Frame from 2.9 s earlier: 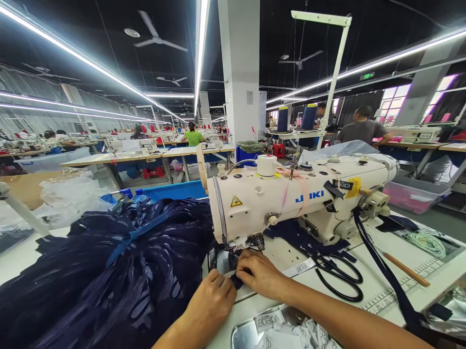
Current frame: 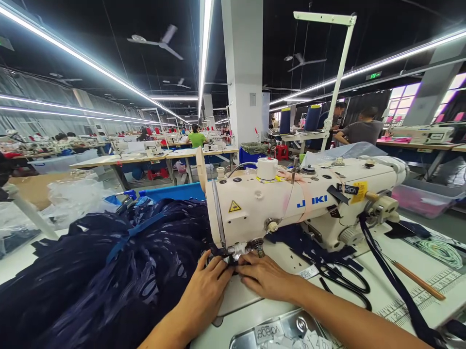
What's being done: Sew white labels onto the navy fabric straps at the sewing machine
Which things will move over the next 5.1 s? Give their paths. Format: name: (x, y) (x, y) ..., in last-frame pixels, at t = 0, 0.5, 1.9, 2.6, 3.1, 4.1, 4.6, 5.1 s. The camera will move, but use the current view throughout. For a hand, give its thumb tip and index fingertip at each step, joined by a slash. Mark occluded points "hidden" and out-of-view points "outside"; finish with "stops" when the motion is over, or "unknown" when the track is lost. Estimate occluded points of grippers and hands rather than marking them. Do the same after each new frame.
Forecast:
navy fabric strap: (229, 261) (228, 262) (231, 266) (234, 266) (233, 267) (210, 281) (210, 281) hidden
navy fabric strap: hidden hidden hidden hidden hidden hidden outside (204, 332)
left hand: (221, 284)/(236, 277) (224, 279)/(232, 278) (219, 274)/(223, 272) (218, 267)/(227, 260) (219, 266)/(229, 258) (173, 254)/(181, 247) outside unknown
right hand: (245, 279)/(235, 275) (245, 277)/(238, 277) (241, 269)/(237, 256) (259, 276)/(252, 281) (254, 279)/(247, 283) (258, 263)/(257, 267) (230, 313)/(218, 301) (176, 259)/(179, 250)

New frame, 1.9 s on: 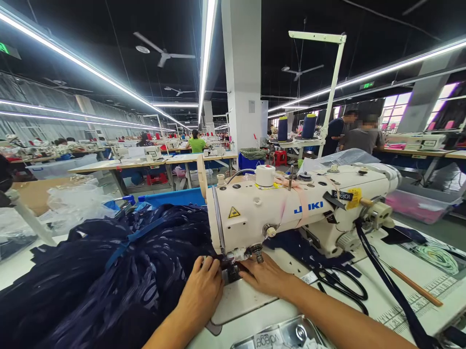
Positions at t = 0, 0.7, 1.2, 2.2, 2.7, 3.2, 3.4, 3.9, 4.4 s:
navy fabric strap: (230, 272) (233, 272) (233, 273) (209, 288) (209, 288) hidden hidden hidden hidden
navy fabric strap: hidden hidden hidden hidden outside (203, 340) (224, 323) outside (227, 329)
left hand: (219, 281)/(223, 279) (218, 274)/(226, 266) (218, 272)/(228, 264) (174, 260)/(181, 252) outside unknown
right hand: (240, 276)/(236, 262) (258, 282)/(251, 288) (254, 286)/(247, 290) (258, 269)/(257, 273) (229, 320)/(218, 308) (176, 265)/(179, 256) (203, 280)/(200, 269) (283, 345)/(281, 341) (280, 328)/(278, 337)

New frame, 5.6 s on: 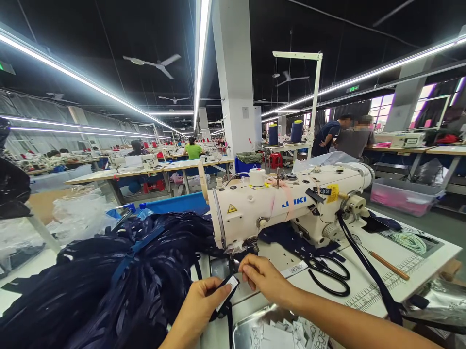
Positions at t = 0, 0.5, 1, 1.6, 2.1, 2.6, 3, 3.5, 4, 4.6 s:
navy fabric strap: (222, 306) (222, 304) (230, 292) (237, 281) (231, 288) (229, 288) (235, 281) (236, 281) (231, 287) (234, 265)
small navy fabric tab: hidden hidden hidden (249, 275) (234, 267) (235, 266) (234, 267) (234, 266) hidden hidden
right hand: (241, 271)/(240, 277) (228, 288)/(238, 290) (262, 244)/(261, 239) (263, 271)/(263, 276) (241, 275)/(240, 273) (241, 271)/(241, 275) (240, 274)/(241, 282) (239, 274)/(239, 282) (247, 302)/(241, 293) (251, 271)/(237, 268)

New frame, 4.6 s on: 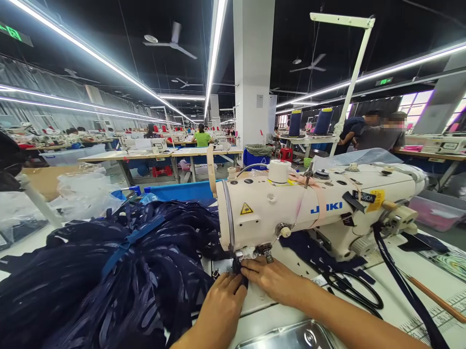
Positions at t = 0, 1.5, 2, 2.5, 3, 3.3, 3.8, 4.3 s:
left hand: (234, 294)/(245, 296) (205, 274)/(226, 262) (216, 299)/(239, 279) (217, 290)/(237, 273) (217, 280)/(223, 270) (219, 271)/(229, 260) (221, 269)/(227, 265) (225, 265)/(229, 263)
right hand: (258, 278)/(242, 272) (248, 294)/(242, 280) (246, 291)/(239, 275) (245, 294)/(238, 271) (246, 275)/(242, 257) (256, 291)/(253, 275) (264, 284)/(256, 284) (260, 287)/(253, 283)

